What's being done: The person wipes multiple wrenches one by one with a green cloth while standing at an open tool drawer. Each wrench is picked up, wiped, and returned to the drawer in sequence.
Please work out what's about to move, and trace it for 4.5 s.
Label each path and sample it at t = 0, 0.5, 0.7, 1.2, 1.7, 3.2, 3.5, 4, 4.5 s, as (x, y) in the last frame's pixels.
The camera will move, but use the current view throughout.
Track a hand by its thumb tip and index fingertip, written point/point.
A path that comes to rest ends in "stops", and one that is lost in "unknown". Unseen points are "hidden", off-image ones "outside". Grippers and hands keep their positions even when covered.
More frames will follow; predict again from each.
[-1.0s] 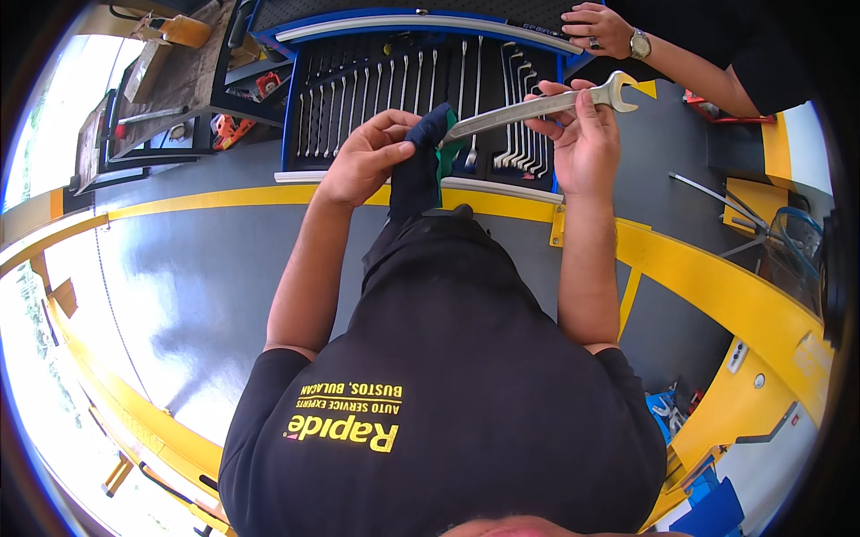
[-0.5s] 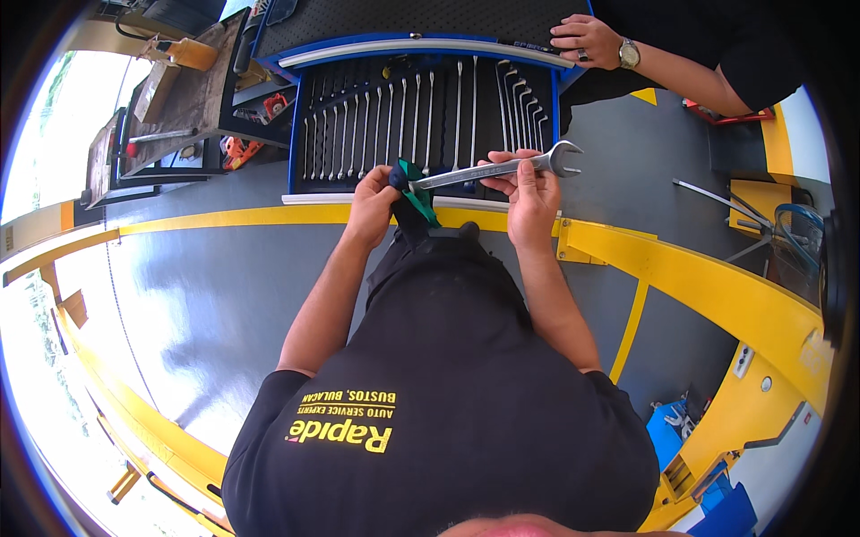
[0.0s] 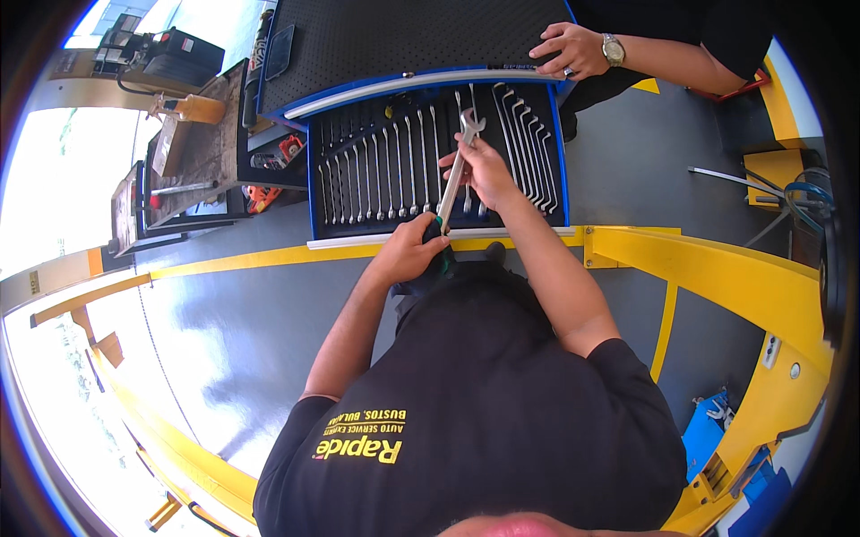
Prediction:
green and dark cloth: (435, 248) (447, 222) (451, 205) (453, 203) (396, 251) (403, 194) (393, 184) (283, 194) (271, 181)
silver combination wrench: (456, 177) (441, 155) stops
silver combination wrench: (464, 153) (464, 153) (464, 153) (464, 153) (464, 153) (470, 167) (373, 174) (280, 189) (264, 174)
left hand: (445, 235)/(436, 230) (448, 209)/(435, 207) (451, 209)/(439, 191) (458, 203)/(448, 165) (399, 222)/(390, 215) (368, 174)/(402, 166) (359, 159)/(378, 154) (249, 179)/(265, 174) (240, 160)/(255, 156)
right hand: (466, 144)/(453, 143) (510, 220)/(508, 203) (508, 224)/(508, 208) (507, 224)/(508, 206) (502, 218)/(503, 206) (505, 203)/(500, 219) (400, 226)/(397, 240) (322, 242)/(325, 259) (316, 237)/(321, 249)

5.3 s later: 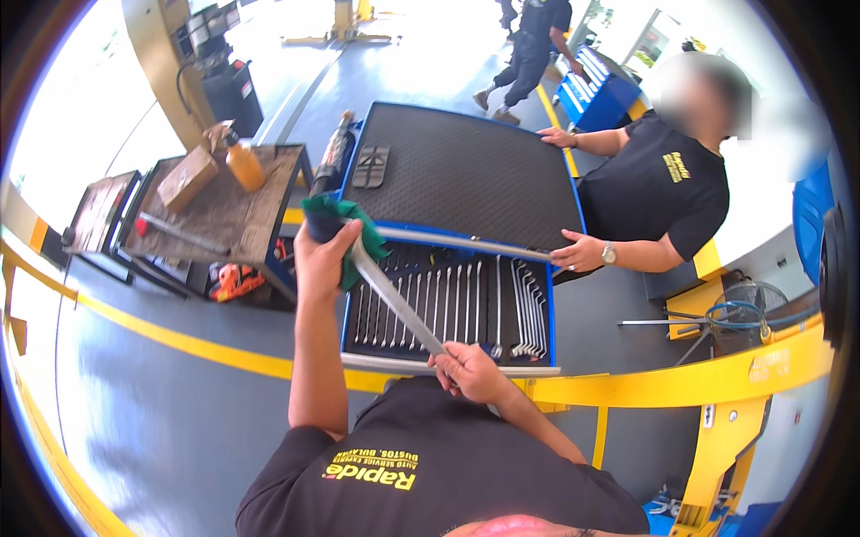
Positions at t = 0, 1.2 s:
green and dark cloth: (349, 235) (352, 269)
silver combination wrench: (387, 291) (395, 319)
left hand: (359, 219)/(350, 213) (343, 249)/(342, 245)

